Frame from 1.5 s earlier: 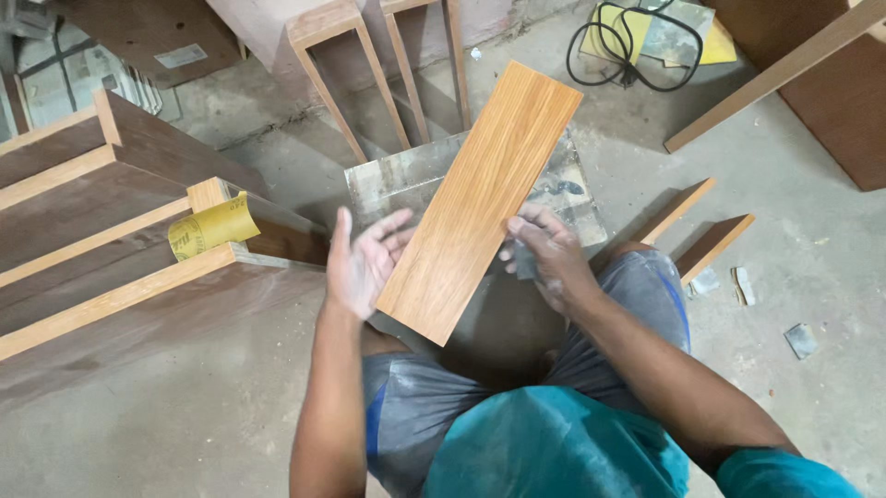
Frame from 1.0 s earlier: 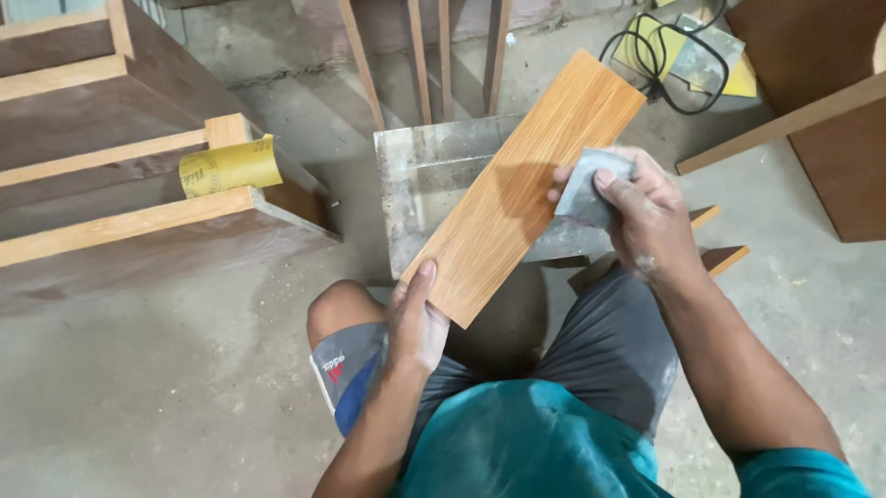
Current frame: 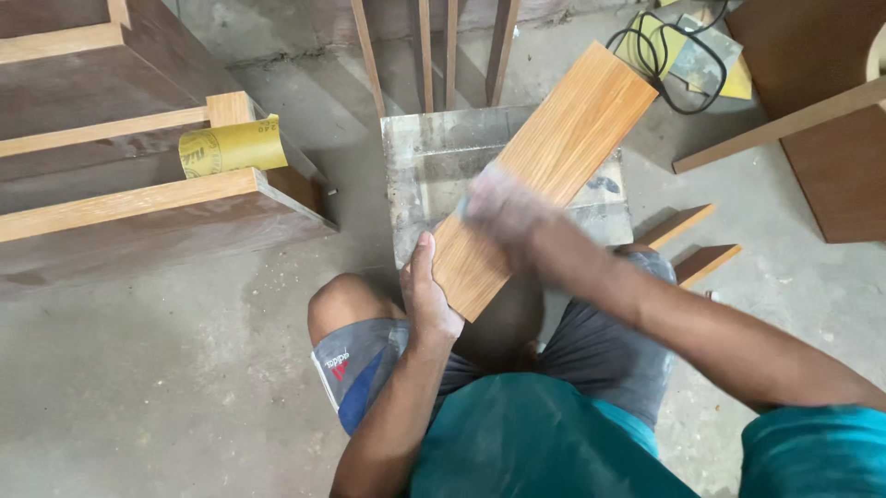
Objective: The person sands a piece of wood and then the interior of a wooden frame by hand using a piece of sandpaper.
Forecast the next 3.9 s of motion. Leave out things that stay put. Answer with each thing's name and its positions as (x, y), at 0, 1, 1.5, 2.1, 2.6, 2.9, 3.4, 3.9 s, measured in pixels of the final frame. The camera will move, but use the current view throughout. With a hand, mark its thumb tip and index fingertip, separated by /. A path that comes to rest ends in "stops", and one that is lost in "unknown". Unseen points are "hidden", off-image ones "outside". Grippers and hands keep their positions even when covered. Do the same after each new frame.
U-shaped wooden frame: (540, 180) (523, 187) (522, 193) (524, 194) (527, 197) (515, 196) (526, 191) (528, 196)
small gray sandpaper piece: (471, 208) (519, 111) (581, 102) (568, 137) (566, 162) (629, 103) (532, 226) (565, 80)
left hand: (430, 232)/(448, 238) (413, 250)/(432, 250) (418, 250)/(432, 254) (420, 253)/(443, 255) (420, 252)/(434, 260) (417, 252)/(442, 255) (426, 248)/(432, 256) (448, 260)/(460, 244)
right hand: (522, 185)/(515, 170) (551, 156)/(521, 133) (587, 148)/(583, 107) (600, 168)/(567, 151) (576, 210)/(570, 168) (643, 154)/(627, 116) (566, 255)/(531, 246) (571, 113)/(561, 86)

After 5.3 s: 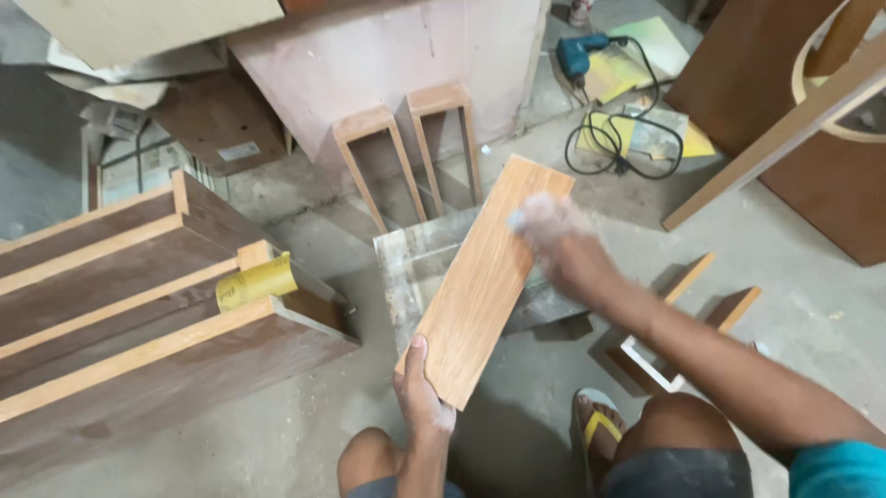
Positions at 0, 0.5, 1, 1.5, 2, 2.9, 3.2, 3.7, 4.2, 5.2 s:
small gray sandpaper piece: (518, 220) (524, 178) (438, 305) (418, 323) (435, 404) (463, 410) (473, 399) (494, 305) (466, 311) (521, 196)
left hand: (419, 347)/(432, 344) (423, 351)/(437, 339) (386, 358)/(421, 320) (385, 370)/(428, 332) (398, 377)/(431, 337) (412, 373)/(426, 332) (415, 369)/(430, 329) (416, 368)/(437, 327) (420, 374)/(436, 330) (422, 375)/(439, 335)
right hand: (549, 250)/(520, 225) (535, 200)/(523, 189) (469, 347)/(447, 318) (443, 347)/(425, 332) (463, 437)/(435, 428) (488, 454)/(462, 437) (502, 441)/(470, 423) (516, 330)/(498, 306) (503, 341)/(478, 323) (530, 214)/(521, 210)

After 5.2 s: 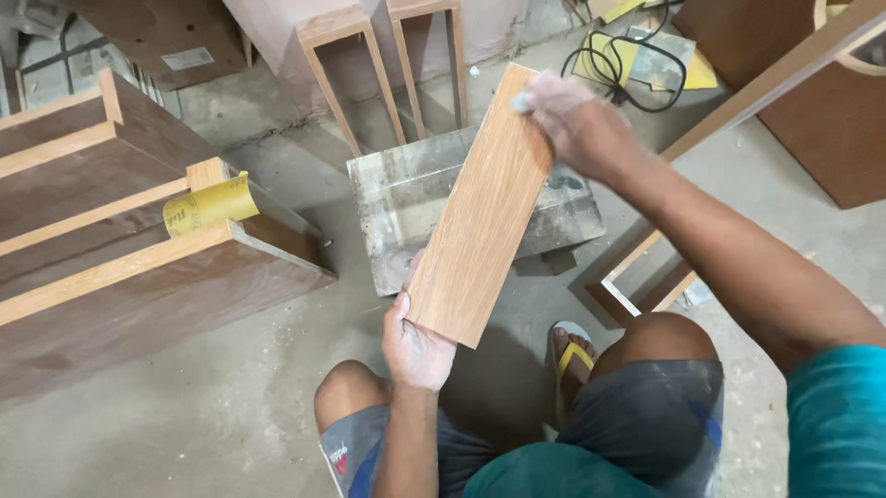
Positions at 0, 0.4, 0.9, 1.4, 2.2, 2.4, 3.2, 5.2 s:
U-shaped wooden frame: (485, 208) (497, 200) (483, 198) (493, 194) (489, 200) (489, 200) (495, 169) (459, 230)
small gray sandpaper piece: (522, 102) (643, 90) (498, 264) (533, 146) (612, 293) (640, 292) (535, 142) hidden
left hand: (405, 301)/(423, 261) (391, 299)/(410, 264) (445, 321)/(449, 319) (479, 301)/(457, 296) (584, 304)/(578, 306) (607, 302)/(599, 306) (557, 201)/(522, 175) (455, 245)/(450, 240)
right hand: (531, 125)/(520, 121) (637, 88)/(638, 95) (490, 295)/(495, 302) (521, 183)/(522, 188) (622, 280)/(613, 263) (655, 310)/(633, 295) (515, 184)/(506, 161) (564, 216)/(565, 218)

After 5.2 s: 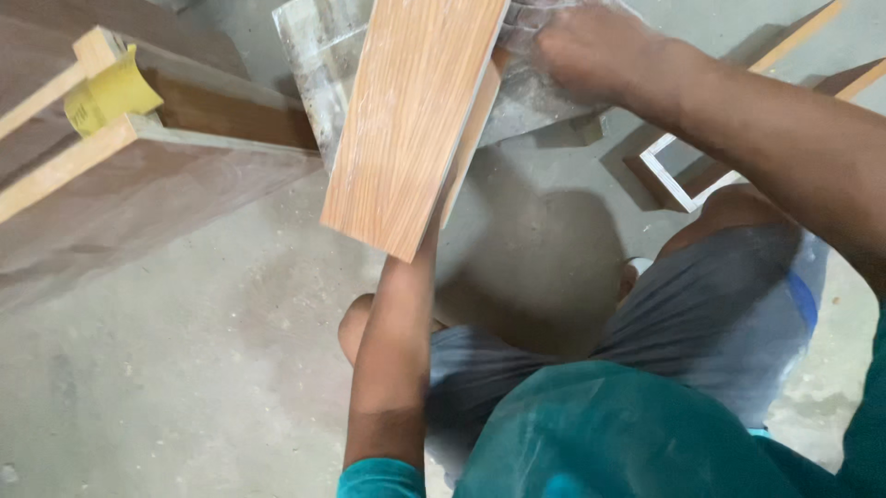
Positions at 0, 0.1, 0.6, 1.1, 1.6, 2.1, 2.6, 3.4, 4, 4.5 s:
U-shaped wooden frame: (419, 104) (419, 100) (434, 125) (454, 125) (473, 83) (461, 68) (438, 89) (477, 65) (495, 51) (515, 62)
small gray sandpaper piece: hidden (489, 123) (478, 179) (468, 230) (406, 95) (382, 196) (395, 224) (393, 213) (391, 204) (431, 166)
left hand: (414, 126)/(404, 120) (354, 148)/(381, 113) (386, 202)/(392, 193) (381, 189)/(409, 178) (371, 201)/(406, 185) (359, 206)/(408, 189) (318, 226)/(393, 215) (423, 221)/(426, 201) (432, 218)/(430, 200) (424, 218)/(436, 192)
right hand: (570, 71)/(573, 74) (529, 125)/(513, 118) (563, 128)/(536, 114) (508, 212)/(521, 214) (476, 116)/(451, 112) (423, 209)/(389, 201) (445, 227)/(413, 243) (435, 169)/(414, 148) (420, 169)/(394, 173) (497, 151)/(474, 126)

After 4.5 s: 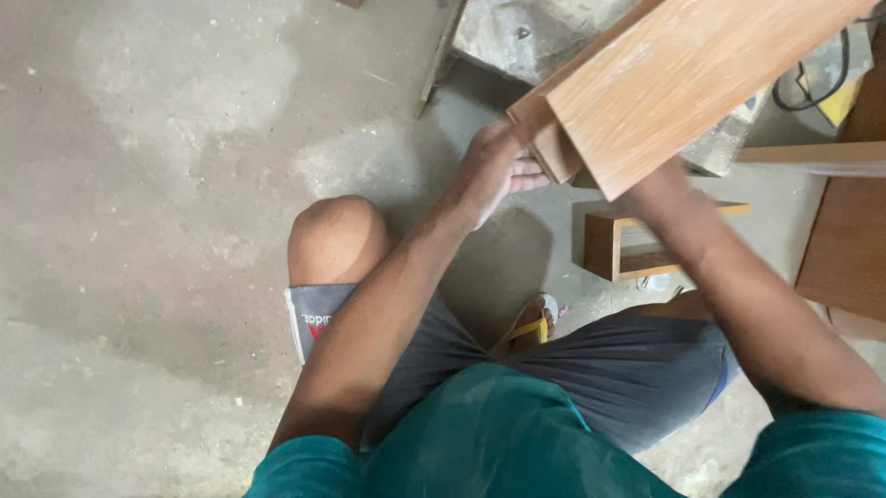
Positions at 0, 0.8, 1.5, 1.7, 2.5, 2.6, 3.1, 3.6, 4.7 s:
U-shaped wooden frame: (692, 76) (628, 26) (649, 5) (802, 6) outside outside outside outside outside
small gray sandpaper piece: (574, 101) (670, 96) (841, 175) (794, 215) outside outside outside outside outside
left hand: (541, 144)/(550, 129) (551, 133)/(531, 106) (528, 128)/(507, 120) (715, 133)/(674, 47) outside outside (692, 53)/(667, 75) (598, 135)/(598, 160) outside/(555, 2)
right hand: (611, 136)/(616, 99) (674, 127)/(654, 115) (843, 193)/(854, 154) (799, 228)/(783, 210) outside outside outside (803, 55)/outside outside

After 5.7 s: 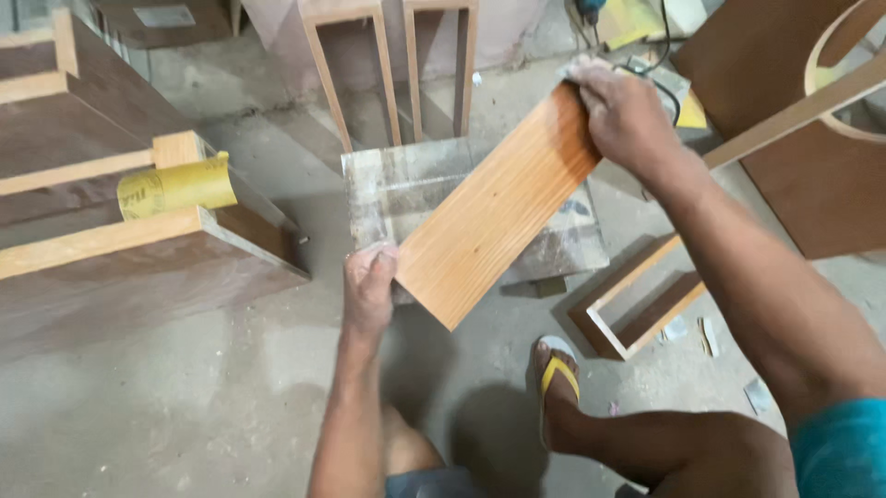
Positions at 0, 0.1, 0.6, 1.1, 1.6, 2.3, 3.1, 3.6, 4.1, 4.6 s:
U-shaped wooden frame: (505, 205) (502, 199) (527, 186) (529, 184) (532, 177) (526, 182) (513, 175) (474, 229) (489, 210) (507, 189)
small gray sandpaper piece: (570, 72) (536, 92) (521, 129) (530, 138) (503, 219) (579, 155) (426, 298) (467, 206) (426, 308) (440, 218)
left hand: (389, 242)/(398, 276) (415, 221)/(410, 258) (483, 169)/(458, 223) (484, 165)/(460, 217) (474, 164)/(455, 208) (467, 167)/(455, 215) (467, 173)/(456, 216) (465, 160)/(462, 191) unknown
right hand: (573, 96)/(554, 77) (553, 134)/(531, 108) (552, 159)/(521, 137) (564, 184)/(533, 157) (539, 271)/(498, 235) (611, 206)/(554, 196) (510, 300)/(444, 304) (529, 314)/(467, 327) (490, 312)/(439, 305) (476, 254)/(440, 243)

